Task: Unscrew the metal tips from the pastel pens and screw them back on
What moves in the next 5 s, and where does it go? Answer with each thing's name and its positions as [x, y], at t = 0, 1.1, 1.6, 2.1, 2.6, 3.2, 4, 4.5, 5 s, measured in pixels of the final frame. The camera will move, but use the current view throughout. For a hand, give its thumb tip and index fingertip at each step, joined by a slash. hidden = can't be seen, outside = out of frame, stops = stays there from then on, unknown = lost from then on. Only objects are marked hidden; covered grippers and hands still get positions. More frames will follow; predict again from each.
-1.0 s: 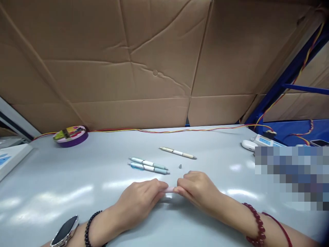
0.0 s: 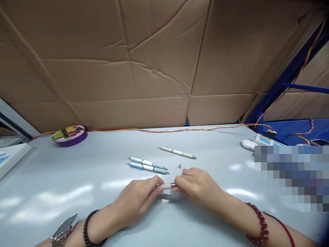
pink pen: [162, 187] [161, 191] [169, 171] [131, 180] [128, 186] [153, 199] [180, 149] [184, 148] [184, 148]
blue pen: [148, 168] [148, 168] [148, 168] [148, 168] [148, 168] [148, 168] [154, 173] [155, 181] [159, 184]
metal pen tip: [173, 185] [175, 189] [193, 164] [126, 211] [132, 213] [170, 235] [192, 173] [200, 150] [200, 150]
metal pen tip: hidden [189, 172] [189, 172] [189, 172] [189, 172] [189, 172] [189, 172] [188, 169] [178, 177]
left hand: [160, 187]/[162, 193] [161, 193]/[162, 194] [160, 177]/[161, 178] [137, 153]/[138, 160] [126, 148]/[120, 174] [148, 170]/[152, 180] [151, 178]/[157, 173] [156, 182]/[159, 183] [159, 184]/[161, 186]
right hand: [173, 186]/[184, 192] [173, 190]/[181, 196] [189, 156]/[203, 180] [174, 180]/[171, 198] [172, 181]/[173, 198] [166, 226]/[164, 230] [194, 150]/[193, 152] [189, 172]/[193, 176] [182, 179]/[177, 179]

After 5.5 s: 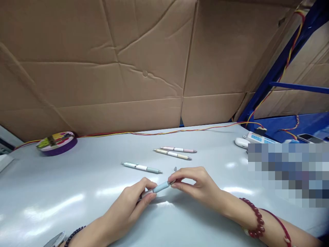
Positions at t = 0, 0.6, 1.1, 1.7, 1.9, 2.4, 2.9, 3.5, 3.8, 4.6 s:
blue pen: [152, 191] [153, 191] [154, 194] [154, 196] [158, 168] [133, 188] [108, 178] [130, 181] [139, 180] [169, 149]
metal pen tip: [171, 183] [171, 184] [171, 188] [162, 197] [158, 200] [147, 211] [122, 198] [149, 200] hidden hidden
left hand: [154, 192]/[157, 194] [154, 194]/[157, 195] [153, 197]/[156, 198] [157, 201]/[157, 197] [147, 174]/[143, 176] [125, 155]/[125, 177] [93, 148]/[92, 169] [108, 155]/[122, 172] [118, 172]/[137, 172] [143, 172]/[142, 178]
right hand: [173, 184]/[168, 185] [170, 192]/[166, 184] [171, 191]/[175, 195] [172, 188]/[187, 197] [179, 165]/[192, 178] [164, 202]/[180, 209] [173, 190]/[182, 200] [159, 211]/[154, 197] [163, 197]/[159, 193] [178, 165]/[174, 164]

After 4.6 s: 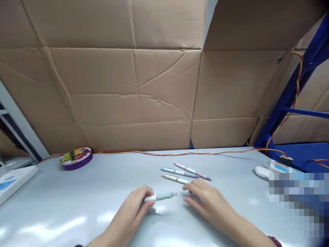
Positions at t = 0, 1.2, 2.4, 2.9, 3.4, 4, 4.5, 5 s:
green pen: [153, 198] [161, 213] [160, 217] [163, 220] stops
metal pen tip: hidden [184, 208] [184, 210] [184, 215] [183, 213] [185, 213] stops
left hand: [153, 198]/[152, 205] [160, 214]/[158, 226] [161, 220]/[158, 224] [159, 214]/[160, 229] [159, 213]/[160, 230] [161, 215]/[163, 223] stops
right hand: [190, 194]/[185, 193] [187, 210]/[182, 209] [185, 212]/[180, 213] [183, 216]/[194, 230] [185, 213]/[180, 212] [184, 215]/[183, 215] [185, 219]/[190, 225] [183, 223]/[182, 217]

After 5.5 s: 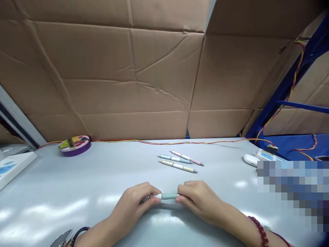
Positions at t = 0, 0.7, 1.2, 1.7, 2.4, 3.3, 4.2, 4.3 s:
green pen: [159, 196] [138, 185] [114, 183] [145, 186] [170, 175] [165, 179] [165, 219] [165, 219]
metal pen tip: [178, 196] [147, 216] [121, 209] [162, 206] hidden hidden hidden hidden
left hand: [159, 196]/[161, 201] [134, 157]/[134, 169] [112, 151]/[103, 168] [129, 163]/[138, 170] [158, 216]/[168, 196] [152, 190]/[159, 184] [167, 208]/[165, 224] [169, 211]/[164, 222]
right hand: [175, 195]/[186, 205] [175, 203]/[173, 207] [178, 191]/[182, 205] [168, 212]/[161, 186] [178, 176]/[175, 165] [182, 180]/[179, 179] [183, 206]/[194, 218] [184, 211]/[190, 214]

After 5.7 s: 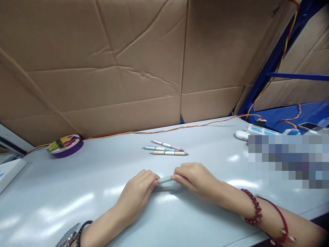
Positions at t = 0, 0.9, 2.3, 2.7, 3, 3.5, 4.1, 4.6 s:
green pen: [160, 180] [155, 182] [152, 177] [157, 181] [152, 178] [145, 169] [144, 172] [144, 172]
pale yellow pen: [169, 153] [169, 153] [169, 153] [169, 153] [169, 153] [169, 151] [154, 199] [155, 198]
metal pen tip: hidden [174, 175] [186, 165] [185, 166] [184, 166] stops
left hand: [156, 180]/[159, 187] [150, 184]/[169, 175] [149, 178]/[165, 168] [153, 185]/[166, 173] [156, 180]/[161, 177] [150, 170]/[156, 166] [169, 205]/[160, 192] [171, 199]/[166, 202]
right hand: [173, 175]/[181, 184] [174, 176]/[174, 176] [187, 167]/[176, 163] [174, 178]/[171, 181] [177, 168]/[172, 160] [186, 151]/[189, 156] [170, 187]/[171, 194] [170, 190]/[181, 197]

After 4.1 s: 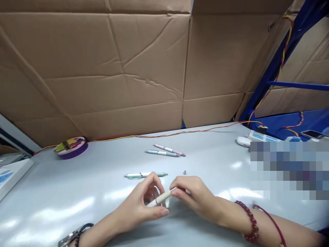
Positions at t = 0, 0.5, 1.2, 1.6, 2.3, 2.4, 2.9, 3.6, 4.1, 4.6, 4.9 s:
pale yellow pen: [156, 202] [156, 201] [162, 196] [161, 200] [160, 197] [160, 197] [160, 196] [147, 202] [153, 188] [148, 176] [143, 176]
metal pen tip: [173, 189] [171, 193] hidden hidden [174, 187] [174, 188] [175, 186] [189, 168] stops
left hand: [170, 208]/[161, 195] [171, 202]/[167, 206] [168, 196]/[168, 199] [169, 197]/[168, 203] [168, 191]/[172, 184] [167, 192]/[172, 184] [167, 191]/[172, 187] [161, 183]/[167, 181] [157, 191]/[164, 187] [155, 175]/[157, 173] [163, 192]/[165, 195]
right hand: [171, 190]/[172, 198] [170, 193]/[181, 202] [169, 192]/[174, 198] [169, 195]/[177, 196] [175, 194]/[172, 188] [171, 196]/[168, 184] [178, 187]/[176, 189] [191, 167]/[187, 172] [190, 170]/[186, 174] [186, 155]/[181, 153] [180, 158]/[178, 157]

